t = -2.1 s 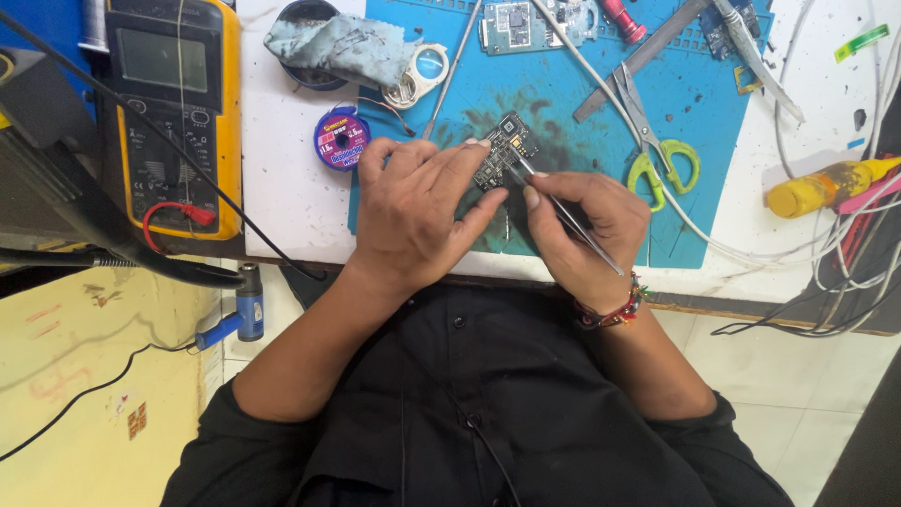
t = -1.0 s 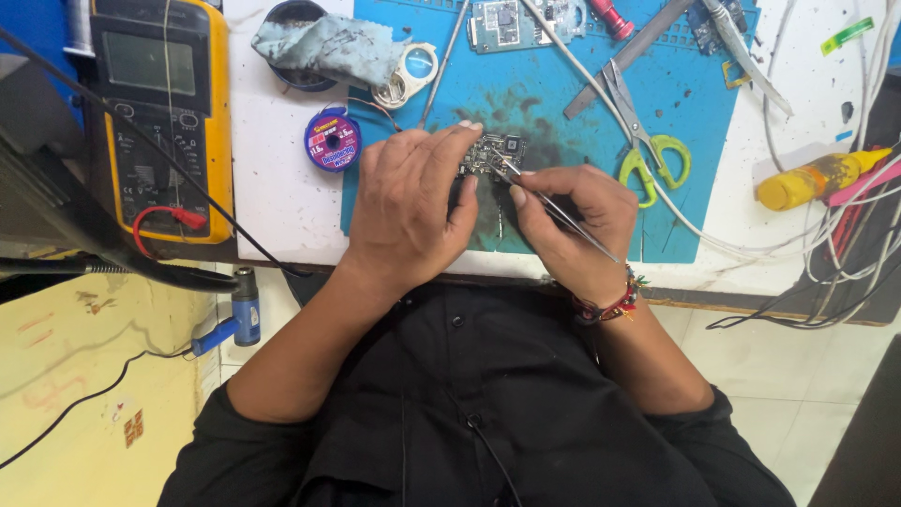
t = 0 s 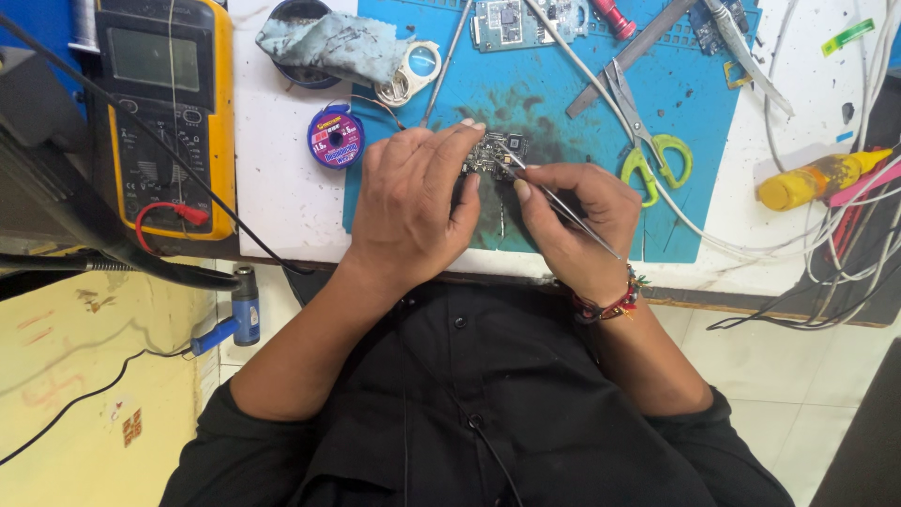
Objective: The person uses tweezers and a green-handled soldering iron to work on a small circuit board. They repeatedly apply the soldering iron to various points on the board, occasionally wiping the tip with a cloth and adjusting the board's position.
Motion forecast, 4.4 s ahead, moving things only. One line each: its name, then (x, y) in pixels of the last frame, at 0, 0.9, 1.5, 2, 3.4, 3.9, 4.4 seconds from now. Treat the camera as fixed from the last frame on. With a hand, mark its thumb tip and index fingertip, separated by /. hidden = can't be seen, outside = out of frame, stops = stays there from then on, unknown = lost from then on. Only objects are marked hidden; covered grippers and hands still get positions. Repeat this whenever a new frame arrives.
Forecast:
metal tweezers: (559, 203) (575, 194) (567, 193) (569, 192) (587, 193) (553, 217) (549, 214)
stained light blue cloth: (332, 48) (332, 48) (366, 56) (290, 10) (266, 24) stops
round dark metal tin: (303, 42) (303, 42) (303, 42) (303, 42) (442, 153) (474, 163) (482, 168)
left hand: (473, 180)/(476, 123) (487, 181)/(471, 127) (371, 107)/(348, 44) outside (464, 186)/(413, 117) (498, 194)/(452, 130) (499, 198)/(458, 132)
right hand: (524, 186)/(535, 172) (546, 180)/(560, 159) (539, 183)/(557, 159) (539, 181)/(556, 158) (562, 179)/(585, 157) (523, 208)/(529, 189) (517, 201)/(525, 183)

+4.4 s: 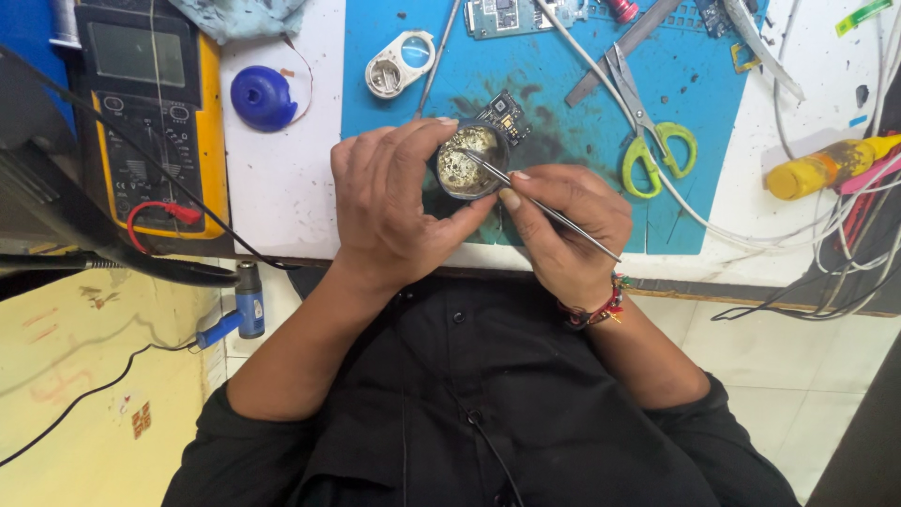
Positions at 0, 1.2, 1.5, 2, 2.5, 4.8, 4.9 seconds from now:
metal tweezers: (542, 207) (541, 208) (539, 210) (577, 208) (558, 202) (393, 164) (393, 165)
round dark metal tin: (472, 161) (471, 163) (470, 164) (440, 144) (340, 78) stops
left hand: (491, 191)/(446, 124) (492, 197)/(447, 127) (494, 197)/(449, 127) (470, 177)/(412, 105) (473, 178)/(445, 126) (446, 161)/(431, 155) (446, 159)/(431, 153)
right hand: (509, 195)/(517, 175) (507, 194)/(514, 178) (505, 201)/(512, 184) (550, 194)/(559, 178) (527, 187)/(536, 170) unknown

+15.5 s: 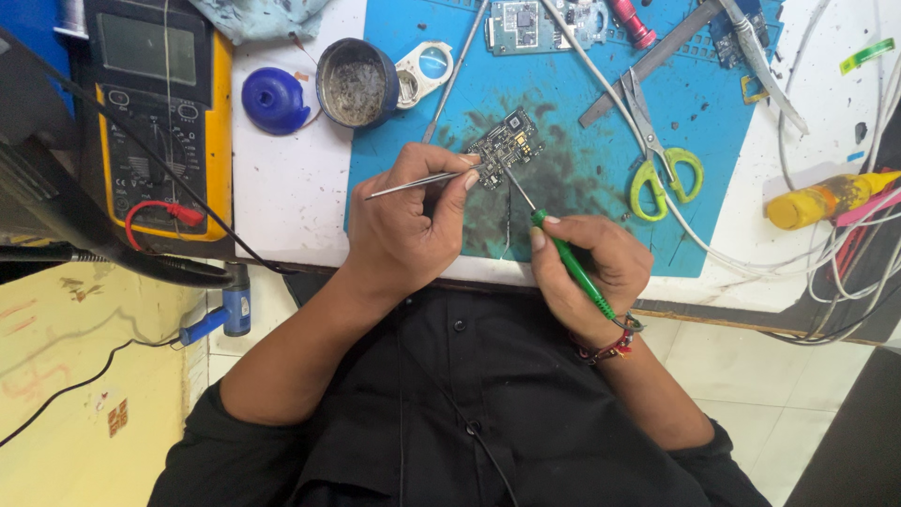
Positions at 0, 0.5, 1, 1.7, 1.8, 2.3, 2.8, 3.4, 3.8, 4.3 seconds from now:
metal tweezers: (422, 182) (401, 175) (399, 170) (420, 182) stops
green-handled soldering iron: (562, 249) (550, 151) (556, 150) (571, 238) stops
left hand: (470, 174)/(456, 165) (461, 167)/(448, 161) (457, 164)/(450, 147) (468, 169)/(458, 158) stops
right hand: (540, 230)/(551, 223) (543, 183)/(542, 112) (492, 181)/(548, 107) (548, 219)/(559, 208) (545, 222)/(556, 211) (543, 221)/(551, 211) (540, 222)/(550, 211) (539, 220)/(549, 210) (538, 222)/(547, 211) (548, 217)/(555, 207)

